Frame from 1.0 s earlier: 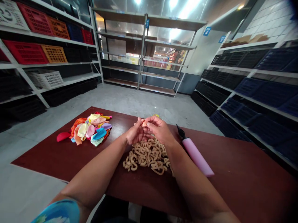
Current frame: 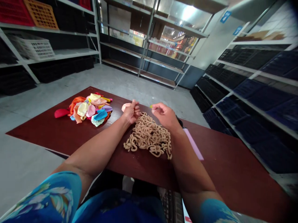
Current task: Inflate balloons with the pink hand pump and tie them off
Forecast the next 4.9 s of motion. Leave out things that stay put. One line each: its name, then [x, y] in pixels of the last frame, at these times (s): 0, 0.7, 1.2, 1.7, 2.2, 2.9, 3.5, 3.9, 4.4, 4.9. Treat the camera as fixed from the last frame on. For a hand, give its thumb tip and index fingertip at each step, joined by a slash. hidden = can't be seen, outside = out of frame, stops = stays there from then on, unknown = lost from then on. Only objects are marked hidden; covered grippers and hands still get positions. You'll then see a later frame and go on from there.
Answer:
peach balloon: [126, 107] [122, 107] [118, 105] [120, 104] [119, 106] [123, 107] [125, 108] [114, 102] [108, 83] [124, 82]
pink hand pump: [192, 142] [184, 134] [155, 122] [157, 122] [156, 122] [154, 122] [152, 120] [149, 118] [161, 116] [159, 115]
left hand: [137, 100]/[139, 103] [132, 102]/[133, 101] [123, 100]/[125, 99] [128, 100]/[128, 98] [132, 101]/[130, 99] [133, 99]/[134, 105] [135, 101]/[137, 104] [121, 93]/[126, 103] [123, 77]/[127, 89] [139, 83]/[140, 96]
right hand: [154, 111]/[152, 107] [181, 139]/[187, 134] [161, 128]/[159, 116] [161, 129]/[160, 117] [160, 128]/[159, 117] [157, 128]/[157, 117] [155, 127]/[155, 117] [157, 127]/[159, 117] [167, 124]/[169, 120] [163, 123]/[165, 120]

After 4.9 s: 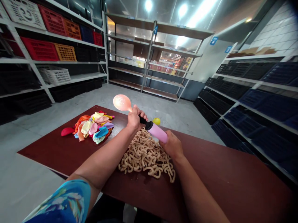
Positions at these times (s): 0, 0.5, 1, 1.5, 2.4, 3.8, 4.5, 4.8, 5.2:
peach balloon: [122, 103] [114, 92] [123, 98] [117, 92] [114, 93] [121, 97] [123, 97] [120, 96] [113, 94]
left hand: [136, 103]/[138, 114] [129, 93]/[131, 105] [141, 100]/[141, 112] [136, 97]/[136, 108] [133, 97]/[134, 108] [140, 101]/[139, 111] [141, 103]/[141, 113] [140, 100]/[139, 111] [132, 96]/[133, 107]

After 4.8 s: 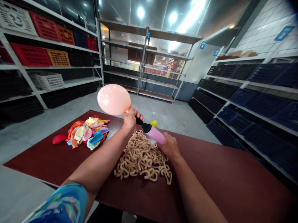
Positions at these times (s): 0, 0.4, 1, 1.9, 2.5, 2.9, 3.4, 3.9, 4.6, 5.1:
peach balloon: [114, 100] [106, 98] [109, 100] [105, 96] [116, 104] [99, 97] [117, 103] [103, 100] [105, 99] [115, 105]
pink hand pump: [154, 133] [158, 134] [155, 134] [156, 134] [155, 134] [159, 134] [155, 134] [160, 135] [158, 135] [155, 136]
left hand: [133, 104]/[134, 114] [126, 100]/[127, 111] [130, 104]/[131, 114] [129, 103]/[130, 113] [136, 109]/[137, 118] [125, 101]/[126, 111] [137, 109]/[137, 118] [127, 103]/[128, 112] [129, 104]/[131, 114] [135, 111]/[136, 119]

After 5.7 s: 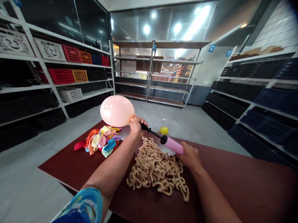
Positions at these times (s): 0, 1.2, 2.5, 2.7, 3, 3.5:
peach balloon: [117, 111] [128, 115] [125, 117] [126, 115] [133, 115] [142, 117]
pink hand pump: [171, 144] [207, 166] [207, 173] stops
tan tie band: hidden hidden hidden [162, 155] [166, 147] [167, 146]
left hand: [137, 113]/[138, 121] [147, 118]/[146, 126] [144, 128]/[141, 137] [145, 128]/[142, 137] [150, 130]/[151, 140] [157, 135]/[163, 141]
right hand: [178, 153]/[179, 148] [184, 150]/[189, 148] [162, 161]/[160, 160] [164, 156]/[162, 156] [171, 148]/[171, 148] [171, 148]/[172, 148]

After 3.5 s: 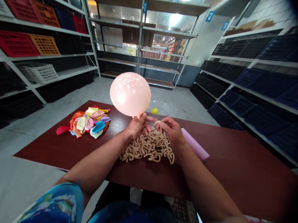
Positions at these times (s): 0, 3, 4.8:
peach balloon: [130, 94] [140, 94] [162, 102]
left hand: [147, 113]/[153, 119] [140, 116]/[133, 123] unknown
right hand: [161, 123]/[162, 124] [135, 120]/[135, 120] [145, 122]/[147, 120]

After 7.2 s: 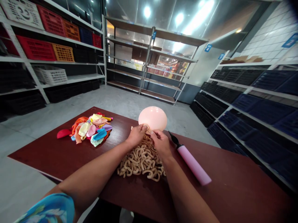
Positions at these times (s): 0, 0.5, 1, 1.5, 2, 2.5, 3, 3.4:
left hand: [146, 126]/[148, 129] [149, 130]/[148, 134] [150, 131]/[150, 135] [150, 131]/[151, 135] [150, 130]/[150, 135] [152, 132]/[151, 137] [150, 131]/[149, 136] [149, 130]/[149, 137]

